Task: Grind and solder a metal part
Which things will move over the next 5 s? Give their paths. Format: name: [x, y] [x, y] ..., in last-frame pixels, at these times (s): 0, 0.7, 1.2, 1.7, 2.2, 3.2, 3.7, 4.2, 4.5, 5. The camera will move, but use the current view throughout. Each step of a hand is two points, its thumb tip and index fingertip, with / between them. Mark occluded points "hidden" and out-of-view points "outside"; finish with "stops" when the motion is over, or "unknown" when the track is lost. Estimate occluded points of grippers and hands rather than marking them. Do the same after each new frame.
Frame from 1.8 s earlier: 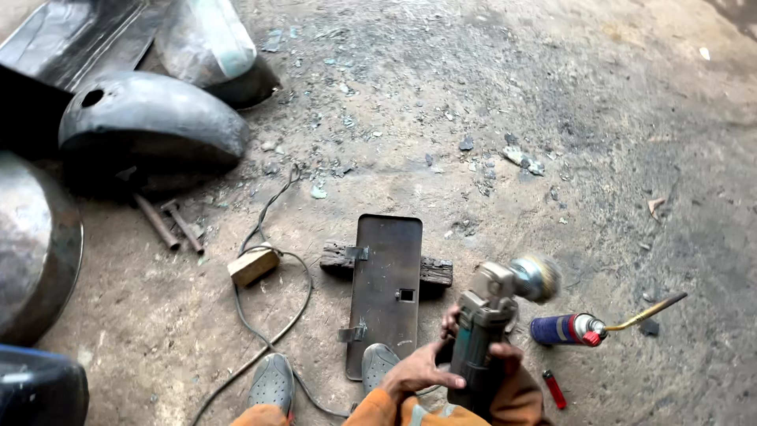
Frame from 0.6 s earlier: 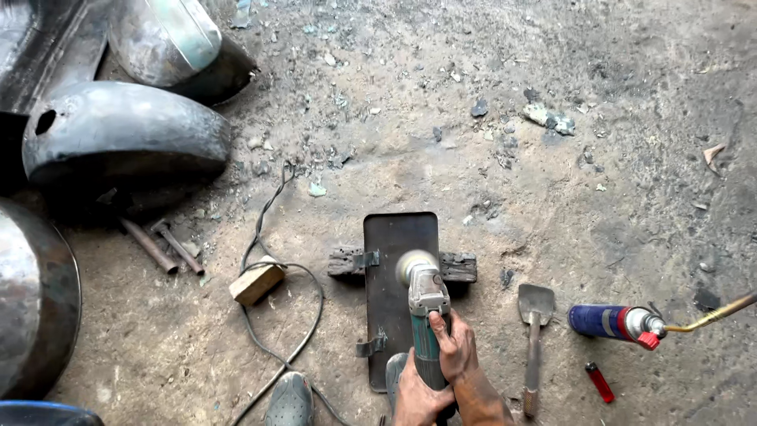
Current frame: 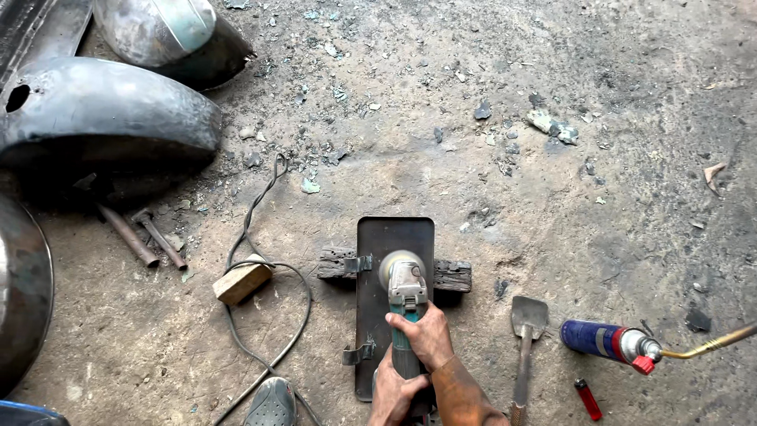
teal angle grinder with wire brush: [407, 315] [410, 286] [408, 313] [413, 310] [417, 304] [428, 289] [430, 317] [410, 298] [425, 311] [428, 318]
left hand: [429, 376]/[419, 352] [430, 342]/[422, 324] [428, 373]/[419, 357] [429, 371]/[422, 351] [428, 367]/[417, 345] [437, 348]/[427, 324] [434, 381]/[417, 351] [418, 356]/[403, 334] [430, 372]/[419, 348] [429, 380]/[421, 355]
right hand: [388, 316]/[401, 307] [393, 283]/[405, 282] [389, 313]/[401, 310] [397, 309]/[403, 311] [404, 303]/[406, 303] [416, 284]/[416, 288] [419, 315]/[415, 312] [399, 294]/[397, 296] [414, 306]/[418, 309] [418, 313]/[419, 318]

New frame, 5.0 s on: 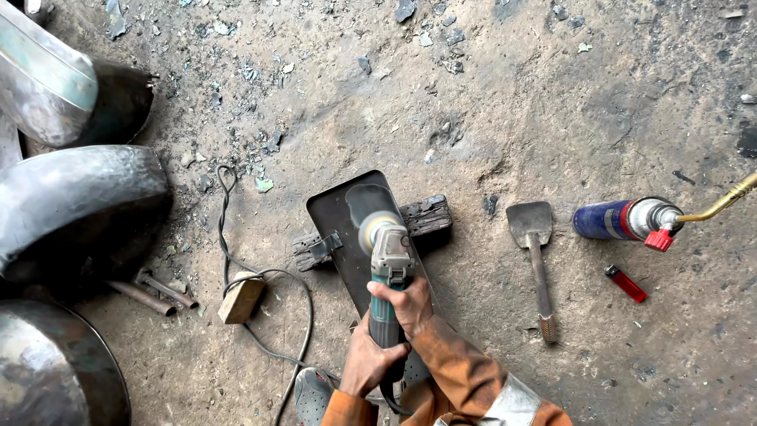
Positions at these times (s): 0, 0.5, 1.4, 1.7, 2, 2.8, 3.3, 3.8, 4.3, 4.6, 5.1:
teal angle grinder with wire brush: [389, 282] [367, 258] [369, 269] [375, 254] [382, 252] [347, 257] [340, 258] [361, 261] [370, 263] [379, 267] [362, 267]
left hand: [407, 343]/[397, 318] [392, 317]/[382, 302] [394, 329]/[379, 303] [410, 309]/[395, 289] [419, 291]/[417, 276] [365, 291]/[362, 258] [359, 294]/[360, 259] [378, 298]/[373, 262] [393, 303]/[389, 268] [397, 307]/[388, 269] [385, 305]/[380, 269]
right hand: [372, 283]/[382, 284] [349, 258]/[358, 260] [353, 273]/[359, 272] [360, 259]/[369, 256] [368, 263]/[380, 255] [345, 268]/[354, 249] [338, 270]/[346, 255] [353, 265]/[366, 252] [361, 275]/[373, 259] [366, 277]/[382, 248] [354, 283]/[367, 255]

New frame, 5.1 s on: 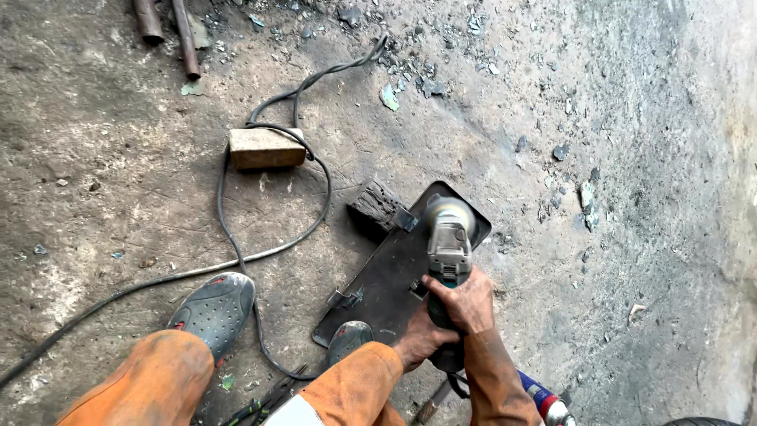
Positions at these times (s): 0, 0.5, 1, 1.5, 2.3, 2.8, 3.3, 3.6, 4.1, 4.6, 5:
teal angle grinder with wire brush: [448, 278] [445, 271] [450, 279] [450, 303] [436, 291] [431, 299] [429, 292] [434, 289] [425, 307] [442, 285] [428, 306]
left hand: [464, 336]/[458, 295] [457, 328]/[454, 286] [461, 334]/[460, 296] [459, 362]/[456, 322] [446, 350]/[446, 313] [423, 355]/[399, 320] [423, 343]/[400, 309] [430, 342]/[407, 306] [412, 360]/[393, 325] [432, 337]/[411, 300] [416, 355]/[398, 320]
right hand: [425, 279]/[444, 267] [423, 270]/[442, 261] [430, 274]/[447, 265] [429, 300]/[446, 294] [416, 289]/[432, 284] [433, 305]/[414, 289] [431, 295]/[411, 282] [435, 291]/[413, 282] [430, 315]/[409, 296] [448, 289]/[429, 275] [436, 309]/[415, 291]

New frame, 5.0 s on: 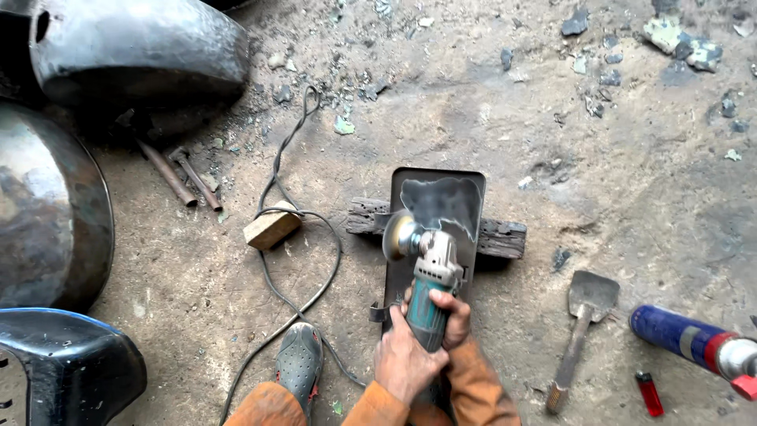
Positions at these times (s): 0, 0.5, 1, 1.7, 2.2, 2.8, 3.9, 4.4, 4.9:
teal angle grinder with wire brush: [432, 295] [439, 291] [436, 295] [442, 301] [434, 307] [457, 282] [432, 228] [456, 231] [443, 234]
left hand: [437, 348]/[409, 320] [449, 350]/[420, 311] [446, 354]/[425, 313] [445, 362]/[428, 321] [436, 366]/[418, 328] [460, 341]/[449, 308] [457, 272]/[447, 255] [473, 284]/[465, 267] [464, 285]/[454, 267]
right hand: [434, 295]/[413, 285] [432, 291]/[426, 284] [427, 292]/[434, 299] [435, 300]/[440, 292] [427, 305]/[429, 307] [444, 275]/[445, 283] [416, 230]/[424, 218] [446, 229]/[453, 223] [421, 224]/[435, 220]

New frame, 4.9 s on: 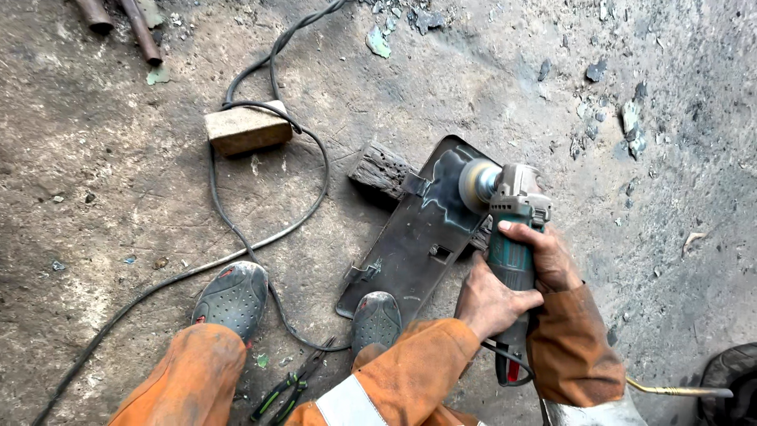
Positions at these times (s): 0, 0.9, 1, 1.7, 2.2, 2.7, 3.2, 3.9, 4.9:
teal angle grinder with wire brush: [513, 233] [510, 226] [517, 232] [499, 242] [497, 232] [493, 230] [485, 226] [456, 268] [444, 264]
left hand: [538, 295]/[496, 265] [537, 287]/[492, 259] [543, 294]/[499, 264] [525, 304]/[485, 273] [537, 288]/[498, 262] [532, 285]/[497, 260] [524, 283]/[490, 258] [446, 326]/[419, 281] [439, 321]/[417, 263]
right hand: [495, 214]/[504, 215] [485, 217]/[496, 221] [497, 222]/[506, 227] [471, 229]/[479, 232] [469, 226]/[481, 229] [469, 221]/[482, 229] [453, 219]/[463, 211] [463, 276]/[437, 255] [452, 267]/[428, 259]

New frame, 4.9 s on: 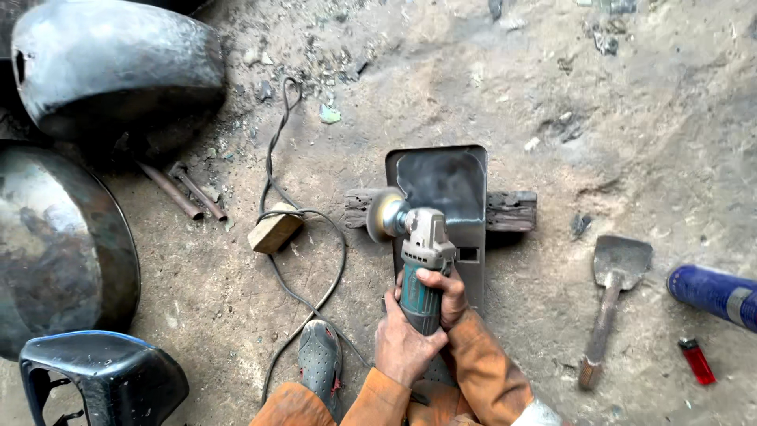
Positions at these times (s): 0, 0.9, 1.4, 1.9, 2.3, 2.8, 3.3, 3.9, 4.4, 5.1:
teal angle grinder with wire brush: [423, 272] [430, 265] [433, 277] [434, 269] [434, 279] [426, 286] [430, 273] [431, 276] [430, 280] [431, 288]
left hand: [439, 331]/[402, 281] [443, 322]/[404, 286] [453, 335]/[410, 302] [448, 326]/[411, 294] [450, 337]/[412, 307] [441, 344]/[405, 295] [443, 334]/[408, 298] [446, 339]/[409, 301] [448, 342]/[406, 295] [441, 349]/[407, 306]
right hand: [421, 275]/[403, 275] [436, 266]/[411, 261] [439, 275]/[412, 274] [440, 268]/[413, 265] [439, 278]/[413, 277] [426, 289]/[404, 292] [434, 275]/[413, 270] [435, 278]/[411, 276] [437, 283]/[410, 285] [434, 294]/[412, 286]

